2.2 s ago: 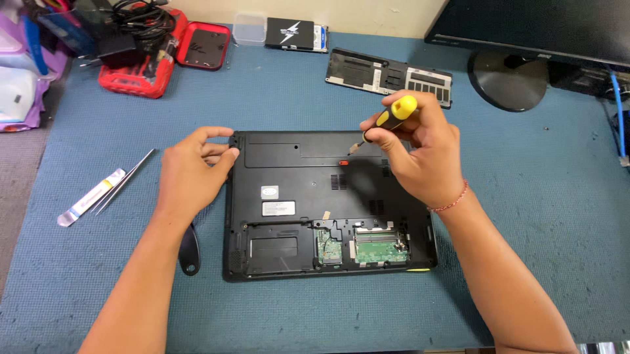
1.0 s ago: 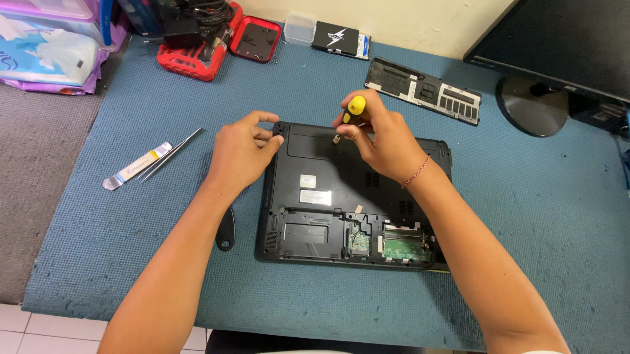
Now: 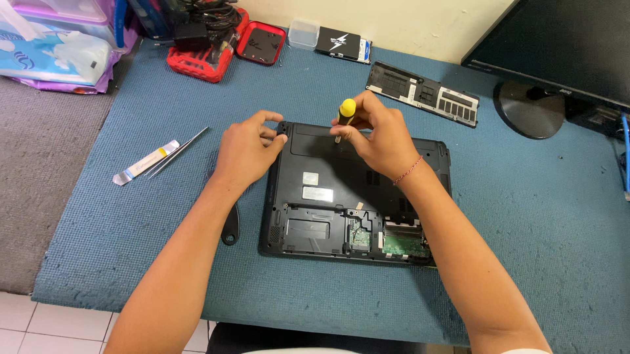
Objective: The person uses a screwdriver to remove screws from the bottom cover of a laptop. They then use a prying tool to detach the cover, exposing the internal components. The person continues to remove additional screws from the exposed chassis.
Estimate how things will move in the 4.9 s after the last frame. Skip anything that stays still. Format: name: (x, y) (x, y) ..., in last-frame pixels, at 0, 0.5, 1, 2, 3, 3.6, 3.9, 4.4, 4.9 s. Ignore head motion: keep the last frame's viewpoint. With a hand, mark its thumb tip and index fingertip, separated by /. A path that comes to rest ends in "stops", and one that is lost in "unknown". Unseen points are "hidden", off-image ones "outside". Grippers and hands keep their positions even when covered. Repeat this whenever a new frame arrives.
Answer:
yellow and black screwdriver: (345, 118) (350, 113) (355, 108) (362, 106) (468, 129) (456, 134) (482, 127) (500, 122) (491, 122)
left hand: (281, 138)/(280, 121) (363, 107)/(379, 108) (383, 105)/(350, 97) (379, 91)/(351, 89) (374, 112)/(360, 112) (378, 114)/(368, 111) (377, 127)/(373, 111) (349, 165)/(354, 132) (349, 166)/(354, 132)
right hand: (332, 129)/(344, 114) (351, 128)/(343, 111) (342, 128)/(349, 99) (359, 120)/(360, 91) (458, 137)/(483, 114) (445, 146)/(453, 128) (474, 135)/(484, 112) (492, 125)/(512, 107) (479, 127)/(498, 109)

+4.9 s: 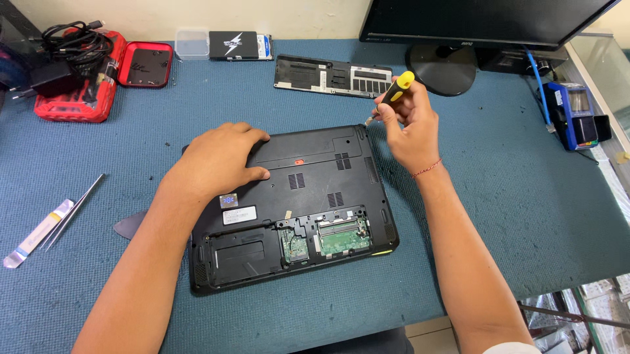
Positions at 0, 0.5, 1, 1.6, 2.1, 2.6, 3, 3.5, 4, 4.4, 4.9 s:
yellow and black screwdriver: (392, 95) (386, 102) (388, 95) (388, 97) (385, 92) (243, 82) (149, 111) (152, 123) (132, 129) (143, 123) (156, 111)
left hand: (265, 176)/(263, 139) (264, 175)/(262, 139) (271, 159)/(274, 123) (211, 160)/(211, 128) (173, 161)/(166, 135) (180, 174)/(177, 143) (187, 172)/(177, 152) (187, 172)/(177, 154) (100, 112)/(120, 81) (135, 101)/(145, 102) (190, 96)/(131, 100)
right hand: (382, 104)/(394, 81) (377, 111)/(383, 85) (381, 110)/(402, 60) (398, 92)/(399, 68) (387, 81)/(419, 51) (248, 72)/(270, 19) (142, 100)/(135, 62) (144, 117)/(142, 83) (143, 131)/(134, 109) (161, 129)/(141, 101) (164, 134)/(152, 103)

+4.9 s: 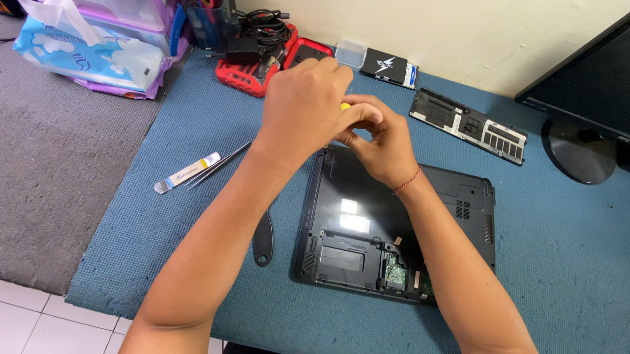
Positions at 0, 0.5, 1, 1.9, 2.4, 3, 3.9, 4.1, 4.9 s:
yellow and black screwdriver: (342, 112) (340, 116) (341, 110) (344, 111) (337, 121) (341, 121) (340, 120) (337, 127) (339, 120)
left hand: (377, 110)/(331, 98) (349, 110)/(333, 112) (367, 106)/(337, 100) (375, 111)/(328, 113) (353, 108)/(339, 110) (356, 118)/(359, 117) (332, 111)/(365, 105) (346, 109)/(351, 113) (340, 105)/(353, 109)
right hand: (333, 132)/(340, 104) (337, 136)/(335, 107) (328, 127)/(337, 111) (331, 133)/(335, 129) (324, 139)/(330, 99) (340, 124)/(334, 96) (342, 124)/(340, 106) (319, 149)/(332, 96) (337, 130)/(338, 110)

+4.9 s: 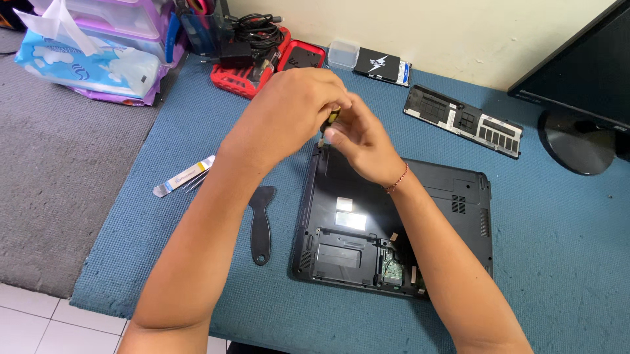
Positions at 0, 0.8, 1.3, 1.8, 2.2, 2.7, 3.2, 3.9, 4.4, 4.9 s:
yellow and black screwdriver: (330, 120) (329, 124) (330, 119) (331, 118) (332, 121) (380, 105) (386, 135) (426, 131) (408, 133) (390, 138)
black laptop: (393, 223) (393, 223) (393, 223) (393, 223) (393, 223) (393, 223) (391, 222) (406, 229) (400, 226) (391, 221)
left hand: (329, 105)/(342, 109) (338, 110)/(339, 111) (368, 120)/(320, 101) (357, 120)/(319, 111) (353, 97)/(298, 112) (319, 174)/(299, 139) (323, 174)/(306, 137) (316, 179)/(306, 134) (318, 175)/(309, 134) (317, 177)/(315, 143)
right hand: (328, 130)/(328, 110) (331, 128)/(324, 91) (321, 136)/(322, 113) (316, 140)/(321, 123) (330, 127)/(326, 101) (373, 114)/(386, 121) (369, 148)/(394, 159) (392, 159)/(427, 158) (380, 152)/(408, 156) (371, 157)/(394, 157)

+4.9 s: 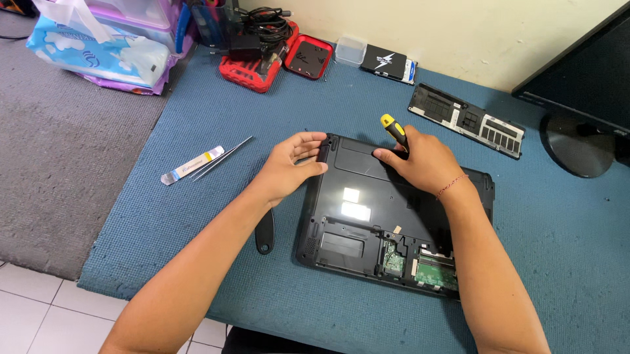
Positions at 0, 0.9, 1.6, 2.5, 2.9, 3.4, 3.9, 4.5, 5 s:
yellow and black screwdriver: (398, 134) (338, 235) (562, 294) (530, 308) (522, 307) (538, 311) (520, 294) (543, 309) (550, 312)
left hand: (325, 170)/(323, 137) (327, 162)/(323, 132) (305, 155)/(305, 134) (311, 148)/(310, 131) (487, 279)/(532, 274) (563, 331)/(535, 309) (605, 333)/(551, 288) (593, 346)/(558, 304) (576, 324)/(597, 337)
right hand: (378, 152)/(400, 153) (326, 249)/(329, 225) (543, 293)/(557, 283) (518, 310)/(528, 302) (514, 307)/(518, 302) (527, 327)/(537, 334) (514, 308)/(522, 303) (498, 307)/(527, 301) (528, 313)/(526, 296)

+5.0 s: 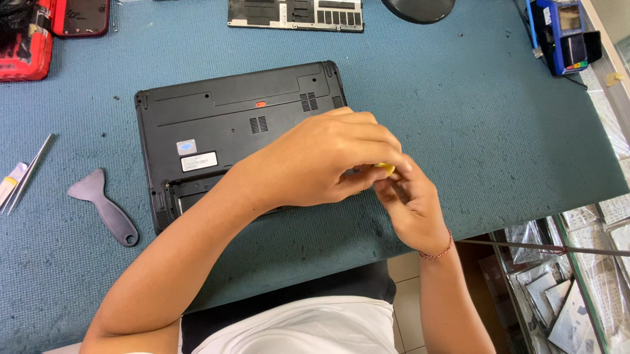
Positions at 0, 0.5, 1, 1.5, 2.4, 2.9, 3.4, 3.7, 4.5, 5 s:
yellow and black screwdriver: (381, 170) (378, 170) (377, 174) (384, 169) (436, 158) (463, 149) (440, 111) (387, 52) (358, 106) (341, 131)
left hand: (386, 170)/(402, 174) (402, 212)/(410, 130) (393, 176)/(384, 163) (389, 178)/(431, 157) (354, 161)/(365, 153) (365, 160)/(356, 159) (353, 126)/(343, 100) (228, 100)/(220, 91) (195, 123)/(187, 129) (196, 124)/(187, 132)
right hand: (380, 179)/(372, 164) (367, 179)/(373, 174) (382, 183)/(379, 157) (387, 181)/(383, 160) (424, 166)/(447, 137) (453, 152)/(481, 138) (419, 117)/(451, 96) (368, 72)/(393, 29) (343, 122)/(362, 88) (329, 147)/(345, 117)

